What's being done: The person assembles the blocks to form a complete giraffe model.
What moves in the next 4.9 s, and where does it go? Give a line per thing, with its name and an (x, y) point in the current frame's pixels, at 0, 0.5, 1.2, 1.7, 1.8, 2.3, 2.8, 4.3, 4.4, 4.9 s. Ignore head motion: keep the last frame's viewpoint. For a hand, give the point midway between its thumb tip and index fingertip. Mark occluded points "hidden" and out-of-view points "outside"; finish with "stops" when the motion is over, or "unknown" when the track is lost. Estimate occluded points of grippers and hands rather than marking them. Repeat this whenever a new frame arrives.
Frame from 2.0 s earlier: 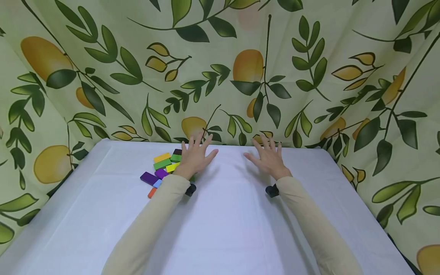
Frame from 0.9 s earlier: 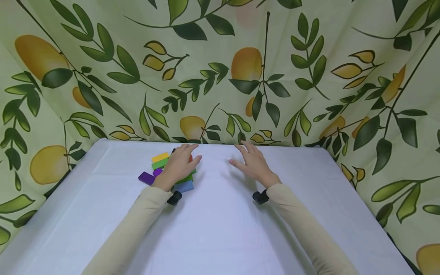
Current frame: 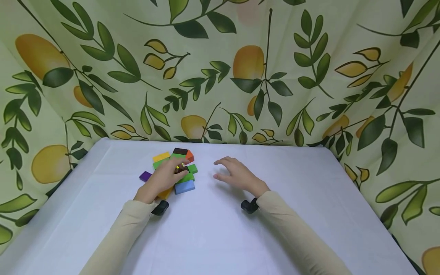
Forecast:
light blue rectangular block: (185, 187) (185, 187) (185, 187) (187, 188) (188, 189) (204, 190) (213, 189) (220, 191) stops
green rectangular block: (187, 178) (187, 178) (186, 177) (186, 178) (186, 178) (186, 181) (193, 185) (203, 190) stops
left hand: (189, 169) (189, 177) (186, 179) (187, 179) (187, 180) (189, 184) (197, 187) (207, 194) (207, 195) (207, 197)
right hand: (215, 171) (203, 180) (191, 188) (194, 191) (196, 192) (211, 192) (220, 191) (227, 194) stops

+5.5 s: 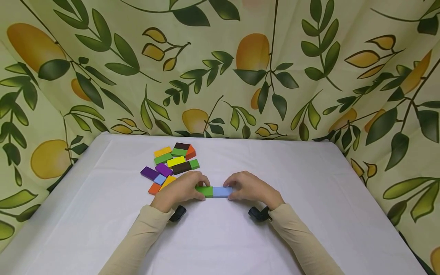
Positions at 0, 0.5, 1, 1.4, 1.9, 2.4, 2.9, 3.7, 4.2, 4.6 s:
light blue rectangular block: (223, 192) (223, 192) (222, 192) (222, 192) (222, 197) (221, 202) (213, 202) (209, 204) stops
right hand: (228, 196) (228, 196) (228, 195) (228, 196) (228, 201) (228, 206) (220, 207) (218, 207) (216, 205) (215, 206)

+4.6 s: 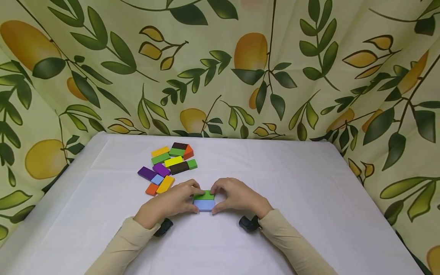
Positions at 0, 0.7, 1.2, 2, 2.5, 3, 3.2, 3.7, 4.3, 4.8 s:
right hand: (213, 206) (211, 206) (211, 207) (210, 207) (210, 196) (208, 205) (206, 199) (192, 181) (178, 181) (172, 181)

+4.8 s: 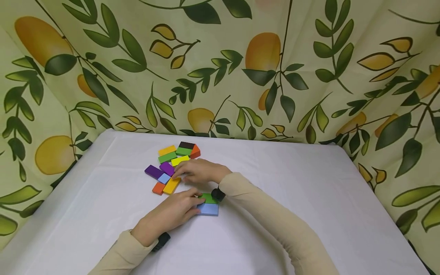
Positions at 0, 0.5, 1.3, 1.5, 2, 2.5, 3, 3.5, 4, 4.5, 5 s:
orange-yellow rectangular block: (172, 185) (179, 183) (205, 183) (211, 182) (223, 186) (229, 192) (229, 198) stops
right hand: (179, 181) (188, 182) (211, 184) (215, 184) (227, 189) (233, 195) (231, 202) (231, 203) (236, 202) stops

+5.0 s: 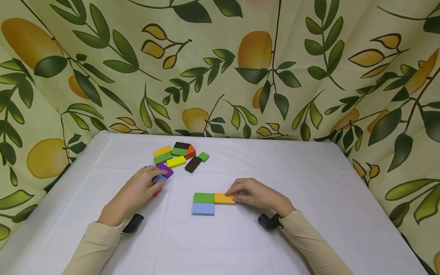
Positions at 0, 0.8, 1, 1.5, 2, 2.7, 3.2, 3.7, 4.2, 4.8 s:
dark purple rectangular block: (149, 174) (150, 176) (150, 178) (149, 179) (152, 175) (168, 181) (182, 189) (193, 196) (207, 201) (222, 208)
left hand: (165, 180) (154, 180) (153, 180) (151, 181) (154, 178) (170, 184) (183, 192) (195, 199) (210, 205) (225, 212)

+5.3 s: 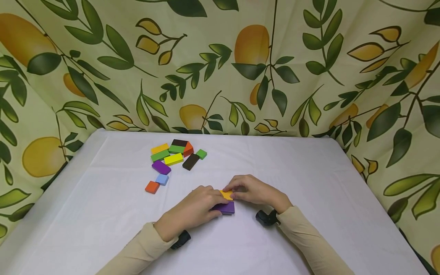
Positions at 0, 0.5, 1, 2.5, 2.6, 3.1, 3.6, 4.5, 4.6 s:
left hand: (228, 211) (226, 211) (221, 211) (217, 206) (214, 205) (208, 206) stops
right hand: (229, 196) (229, 196) (229, 196) (229, 197) (229, 197) (226, 201) (225, 205) stops

